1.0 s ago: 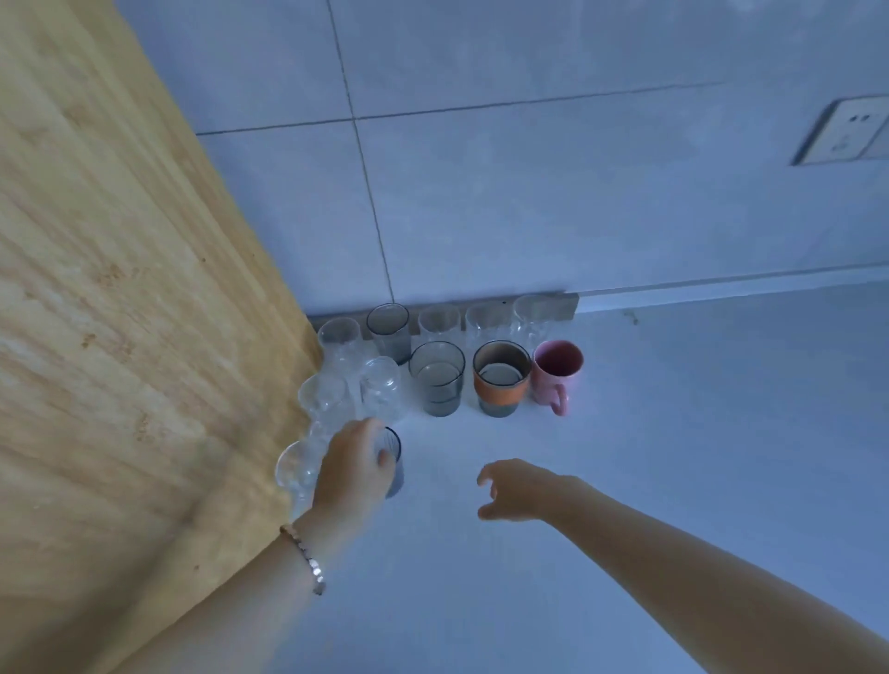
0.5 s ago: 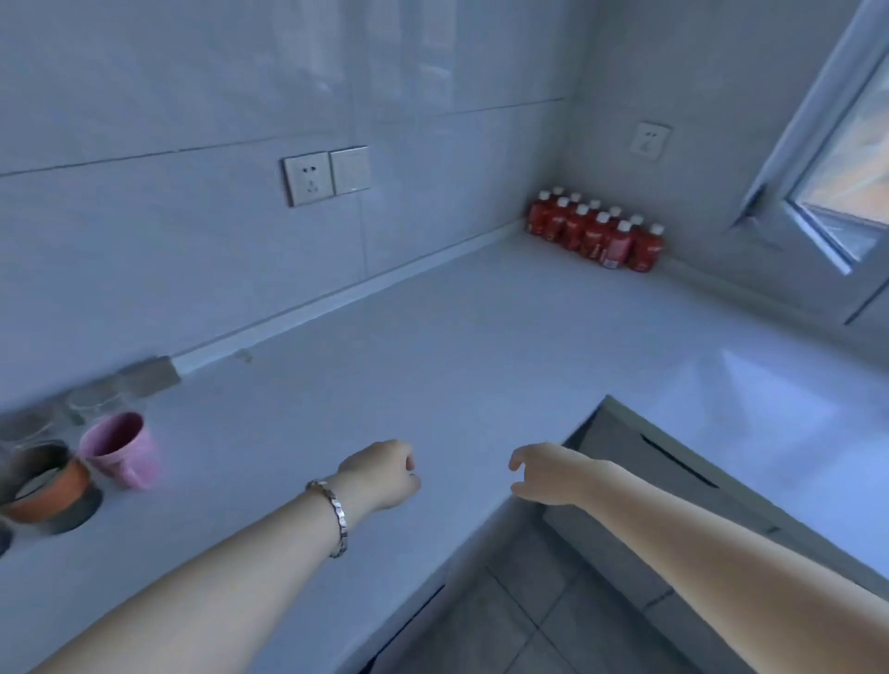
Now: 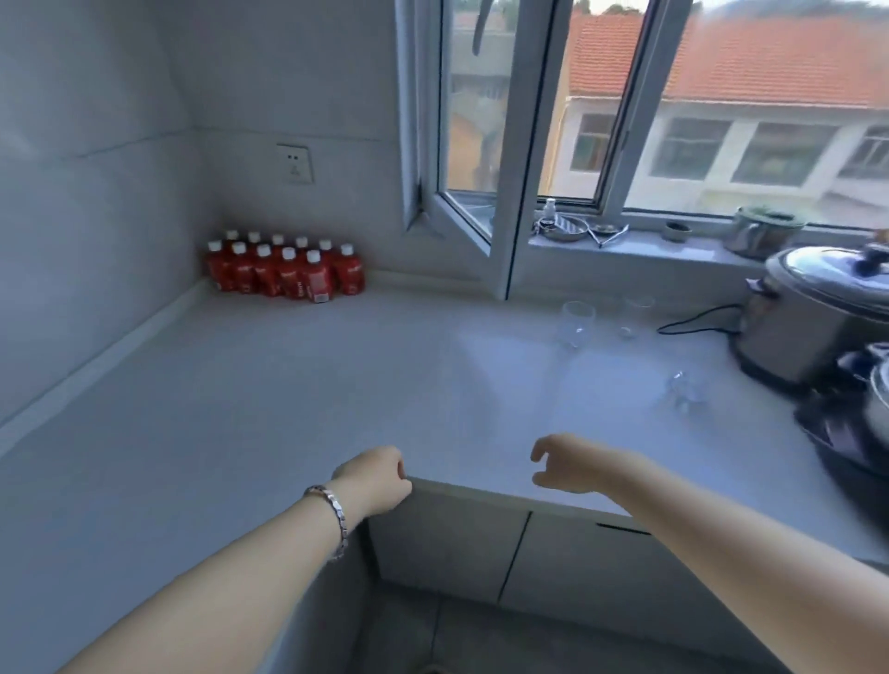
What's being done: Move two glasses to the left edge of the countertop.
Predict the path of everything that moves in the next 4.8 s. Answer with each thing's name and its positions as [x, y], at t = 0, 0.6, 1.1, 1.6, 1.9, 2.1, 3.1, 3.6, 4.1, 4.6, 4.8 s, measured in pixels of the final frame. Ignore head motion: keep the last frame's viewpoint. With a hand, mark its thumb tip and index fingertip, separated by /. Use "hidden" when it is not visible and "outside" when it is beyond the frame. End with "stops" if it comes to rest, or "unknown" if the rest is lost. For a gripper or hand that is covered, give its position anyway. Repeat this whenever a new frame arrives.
clear glass mug: [576, 324] [576, 324] [580, 321] [572, 330] [558, 345] [509, 372] hidden hidden hidden hidden hidden
clear patterned glass mug: [685, 391] [685, 391] [686, 387] [656, 359] [625, 351] [576, 355] outside outside outside hidden hidden
left hand: [400, 478]/[401, 476] [545, 352]/[543, 356] [591, 318]/[581, 310] [591, 333]/[572, 309] [580, 343]/[555, 317] [541, 370]/[502, 340] unknown
right hand: [534, 471]/[532, 453] [688, 361]/[695, 367] [681, 364]/[695, 356] [655, 341]/[660, 327] [629, 337]/[620, 314] [584, 349]/[562, 318] outside unknown

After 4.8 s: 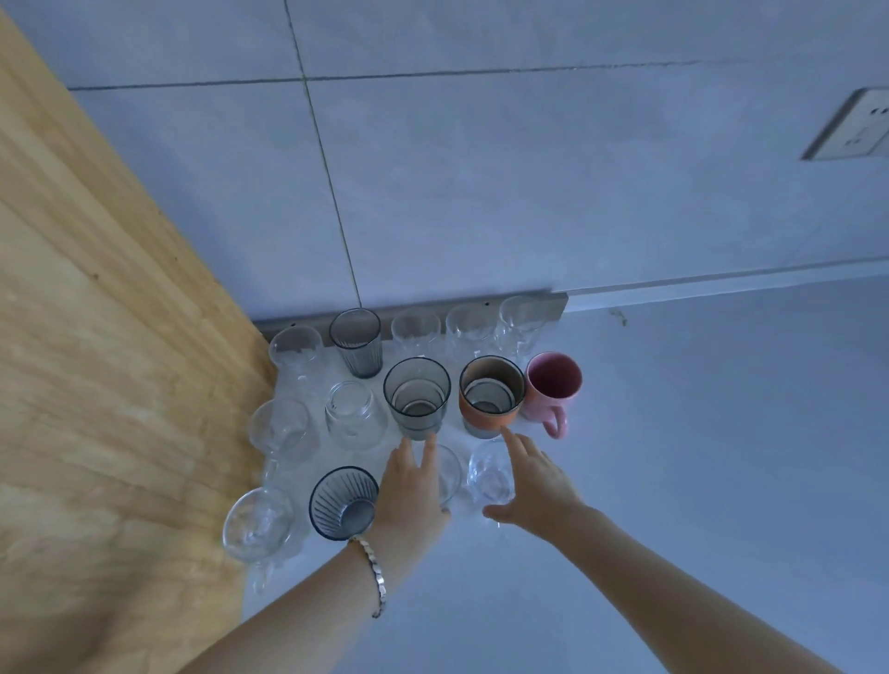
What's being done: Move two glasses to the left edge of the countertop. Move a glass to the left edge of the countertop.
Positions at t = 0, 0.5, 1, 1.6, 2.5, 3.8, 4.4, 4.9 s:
clear glass mug: [439, 474] [418, 478] stops
small clear glass with red mark: outside outside outside outside outside outside [708, 520] [563, 460]
left hand: [453, 502]/[431, 427] [726, 516]/[710, 485] outside outside outside outside outside [510, 596]/[504, 596]
right hand: [483, 509]/[500, 422] [794, 593]/[783, 559] outside unknown

